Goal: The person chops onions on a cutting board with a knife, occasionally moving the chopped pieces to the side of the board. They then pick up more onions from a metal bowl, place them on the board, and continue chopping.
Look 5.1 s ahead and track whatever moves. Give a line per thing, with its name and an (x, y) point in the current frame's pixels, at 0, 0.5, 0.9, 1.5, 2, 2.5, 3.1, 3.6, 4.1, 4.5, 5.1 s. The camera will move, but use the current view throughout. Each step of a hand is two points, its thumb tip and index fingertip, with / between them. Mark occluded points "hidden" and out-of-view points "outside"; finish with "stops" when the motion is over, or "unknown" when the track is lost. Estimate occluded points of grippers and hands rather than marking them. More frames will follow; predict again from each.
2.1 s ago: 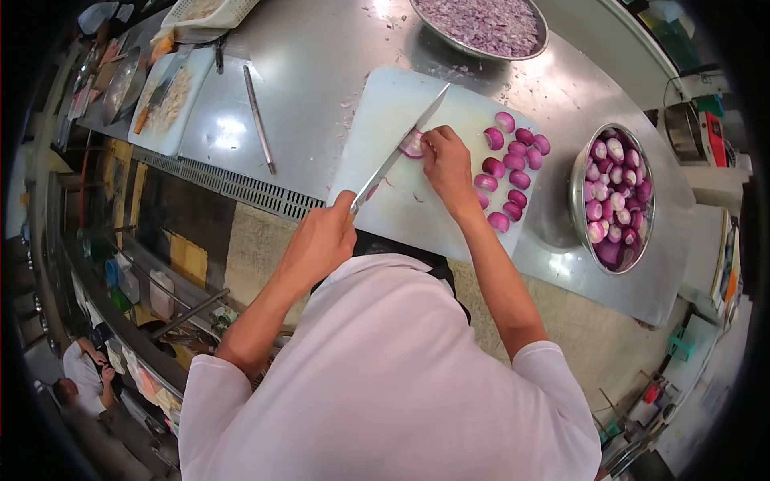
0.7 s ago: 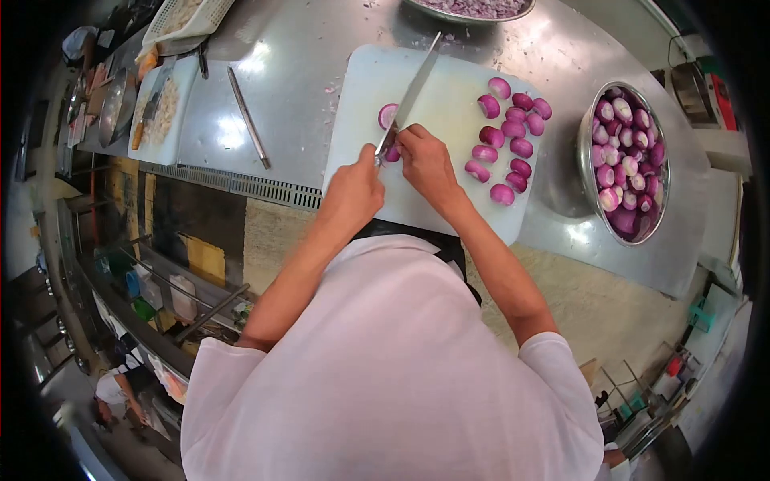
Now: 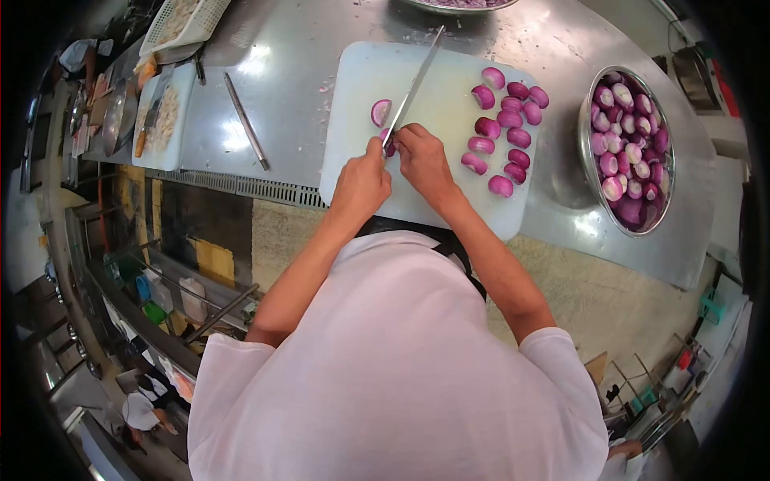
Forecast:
large kitchen knife: (410, 96) (395, 83) (346, 95) (346, 98) (395, 101) (397, 104) (408, 102) (412, 101) (378, 84) (339, 109) (339, 114)
red onion half: (390, 147) (388, 143) (417, 154) (463, 174) stops
red onion half: (380, 113) (380, 113) (380, 113) (393, 129) (381, 149) (387, 150) (389, 150) (392, 152) (391, 150) (392, 120) (412, 109)
left hand: (380, 169)/(375, 150) (363, 162)/(356, 141) (333, 162)/(325, 149) (334, 163)/(326, 149) (369, 172)/(362, 153) (371, 176)/(367, 154) (375, 177)/(373, 153) (380, 173)/(376, 150) (354, 164)/(346, 143) (324, 179)/(319, 161) (326, 186)/(321, 169)
right hand: (405, 141)/(399, 139) (400, 137)/(398, 128) (432, 181)/(426, 172) (395, 136)/(394, 117) (397, 141)/(394, 137) (403, 144)/(399, 141) (404, 146)/(402, 144) (406, 148)/(403, 145) (399, 143)/(400, 134) (398, 120)/(396, 110) (414, 120)/(410, 114)

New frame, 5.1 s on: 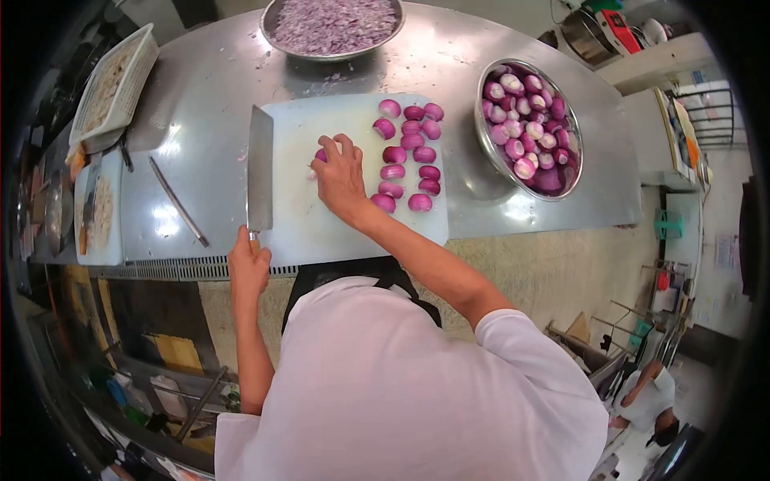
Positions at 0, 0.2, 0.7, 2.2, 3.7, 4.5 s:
large kitchen knife: (260, 178) (259, 177) (268, 179) (284, 170) (290, 171) (316, 139)
red onion half: (322, 158) (341, 138) (372, 119) stops
red onion half: hidden hidden hidden hidden (311, 188) (296, 167)
left hand: (264, 248)/(256, 234) (264, 247)/(256, 229) (282, 242)/(270, 226) (281, 244)/(270, 230) (286, 239)/(275, 215) (305, 214)/(297, 188)
right hand: (327, 167)/(322, 163) (343, 145)/(338, 141) (370, 214)/(363, 206) (506, 149)/(511, 138) (319, 195)/(310, 179) (324, 186)/(318, 183)

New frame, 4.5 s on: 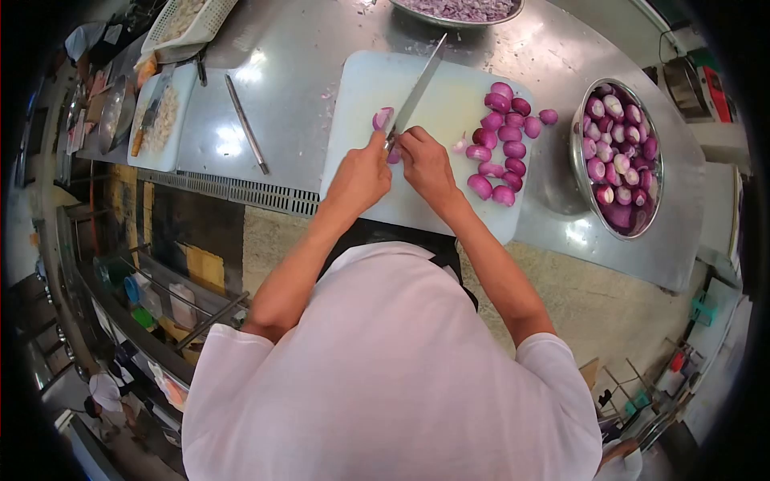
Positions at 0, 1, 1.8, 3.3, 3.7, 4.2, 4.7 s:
large kitchen knife: (413, 96) (360, 99) (368, 111) (411, 97) (354, 99) stops
red onion half: (395, 154) (393, 141) (477, 81) stops
red onion half: (383, 119) (383, 119) (387, 153) (391, 147) (381, 145) (468, 99) (468, 99)
left hand: (381, 168)/(380, 139) (338, 174)/(335, 153) (346, 182)/(342, 157) (386, 173)/(383, 149) (340, 171)/(335, 147) stops
right hand: (408, 145)/(402, 141) (403, 139)/(399, 130) (393, 152)/(389, 141) (405, 149)/(401, 148) (388, 142)/(387, 131) (602, 115)/(604, 113) (585, 110)/(589, 104)

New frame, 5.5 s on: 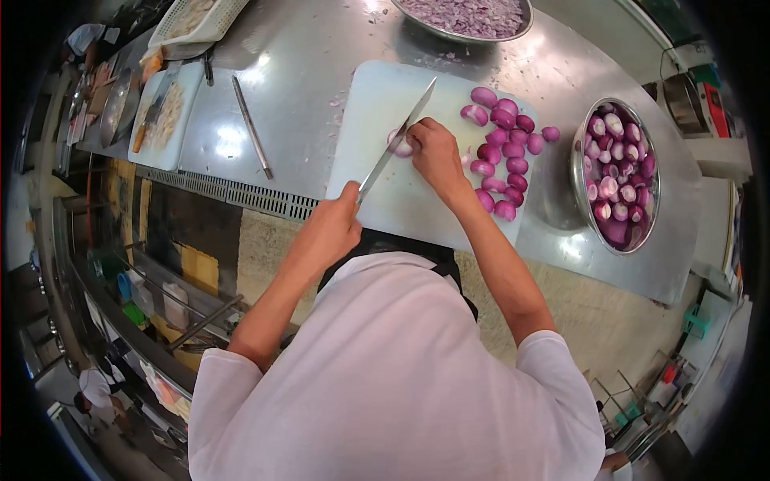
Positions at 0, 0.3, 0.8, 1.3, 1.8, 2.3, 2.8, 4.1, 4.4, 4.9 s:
large kitchen knife: (392, 147) (396, 116) (399, 122) (407, 123) (415, 123) (360, 101) (351, 111) (403, 109) (411, 111) (411, 115)
red onion half: (404, 147) (397, 154) (387, 166) (388, 168) (393, 167) (383, 164) (465, 131) stops
red onion half: (396, 139) (390, 139) (380, 138) (380, 138) (380, 138) (380, 138) (370, 136) (389, 158) stops
left hand: (355, 215)/(357, 190) (361, 181)/(362, 156) (366, 195)/(363, 168) (375, 191)/(372, 167) (380, 195)/(378, 170) (340, 180)/(338, 156) (336, 183)/(329, 163) (371, 178)/(370, 154) (374, 180)/(373, 159) (379, 186)/(376, 163)
right hand: (417, 138)/(413, 135) (396, 158)/(395, 140) (399, 160)/(393, 155) (402, 161)/(398, 158) (405, 162)/(403, 160) (384, 163)/(388, 148) (377, 139)/(373, 124) (402, 151)/(394, 146) (404, 151)/(396, 146) (405, 152)/(400, 150)

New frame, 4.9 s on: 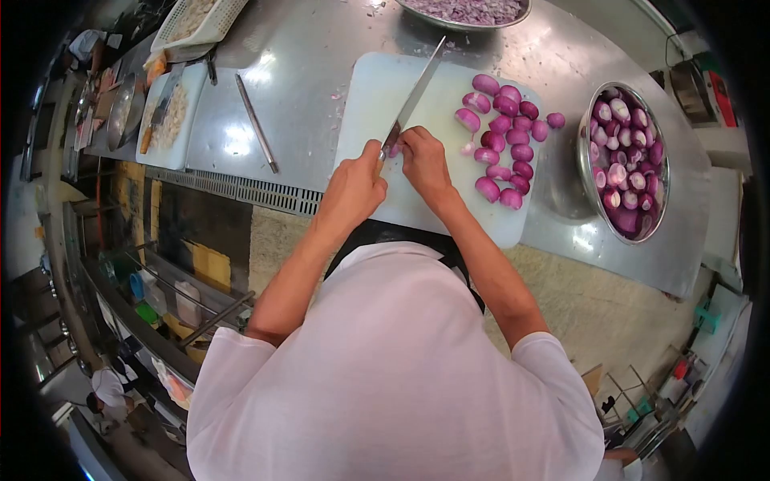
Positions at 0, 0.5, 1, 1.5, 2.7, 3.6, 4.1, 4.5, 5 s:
large kitchen knife: (410, 103) (368, 93) (370, 98) (367, 104) (402, 108) (409, 101) (418, 108) (366, 88) (356, 107)
red onion half: (395, 148) (386, 150) (468, 138) stops
pale red onion half: hidden hidden hidden (618, 150) (407, 134) (393, 154) (398, 153) (419, 156) (444, 160)
pale red onion half: hidden hidden hidden (617, 146) (395, 121) (386, 118) stops
left hand: (381, 176)/(377, 152) (352, 165)/(349, 140) (349, 174)/(350, 149) (348, 172)/(347, 147) (369, 173)/(368, 149) (379, 169)/(379, 142) (389, 172)/(387, 146) (347, 165)/(345, 137) (338, 176)/(336, 151)
right hand: (407, 142)/(402, 139) (393, 152)/(390, 139) (555, 127)/(554, 111) (603, 144)/(621, 138) (406, 134)/(403, 120) (406, 148)/(400, 143) (411, 148)/(406, 146) (380, 164)/(381, 153) (451, 163)/(445, 149)

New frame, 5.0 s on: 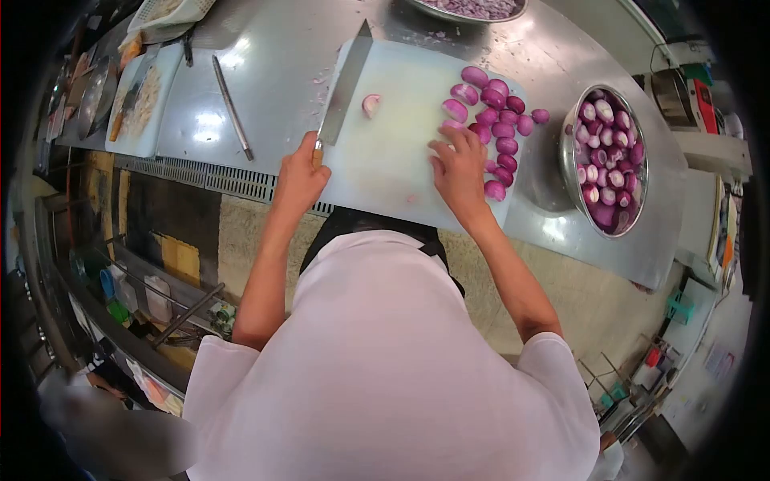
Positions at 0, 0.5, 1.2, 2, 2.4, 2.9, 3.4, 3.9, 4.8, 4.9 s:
large kitchen knife: (342, 91) (343, 99) (388, 101) (404, 100) (394, 89) (359, 92) (361, 89) (359, 89) (402, 95) (387, 97)
pale red onion half: (430, 150) (454, 155) stops
pale red onion half: (372, 105) (382, 135) (371, 149) (376, 148) (376, 143) (412, 158) (447, 173) stops
peeled red onion: hidden hidden hidden hidden hidden (589, 176) (575, 170) (434, 103) (387, 114) (383, 116)
left hand: (320, 163)/(318, 138) (323, 167)/(320, 139) (356, 175)/(354, 144) (365, 176)/(365, 144) (353, 164)/(353, 132) (332, 167)/(334, 138) (332, 165)/(335, 132) (333, 163)/(332, 133) (358, 164)/(358, 144) (346, 166)/(346, 142)
right hand: (438, 154)/(432, 139) (381, 138)/(384, 124) (387, 141)/(381, 139) (392, 145)/(387, 143) (385, 144)/(386, 139) (448, 189)/(441, 177) (577, 169)/(585, 162) (435, 119)/(441, 82) (402, 120)/(399, 110) (391, 127)/(389, 110)

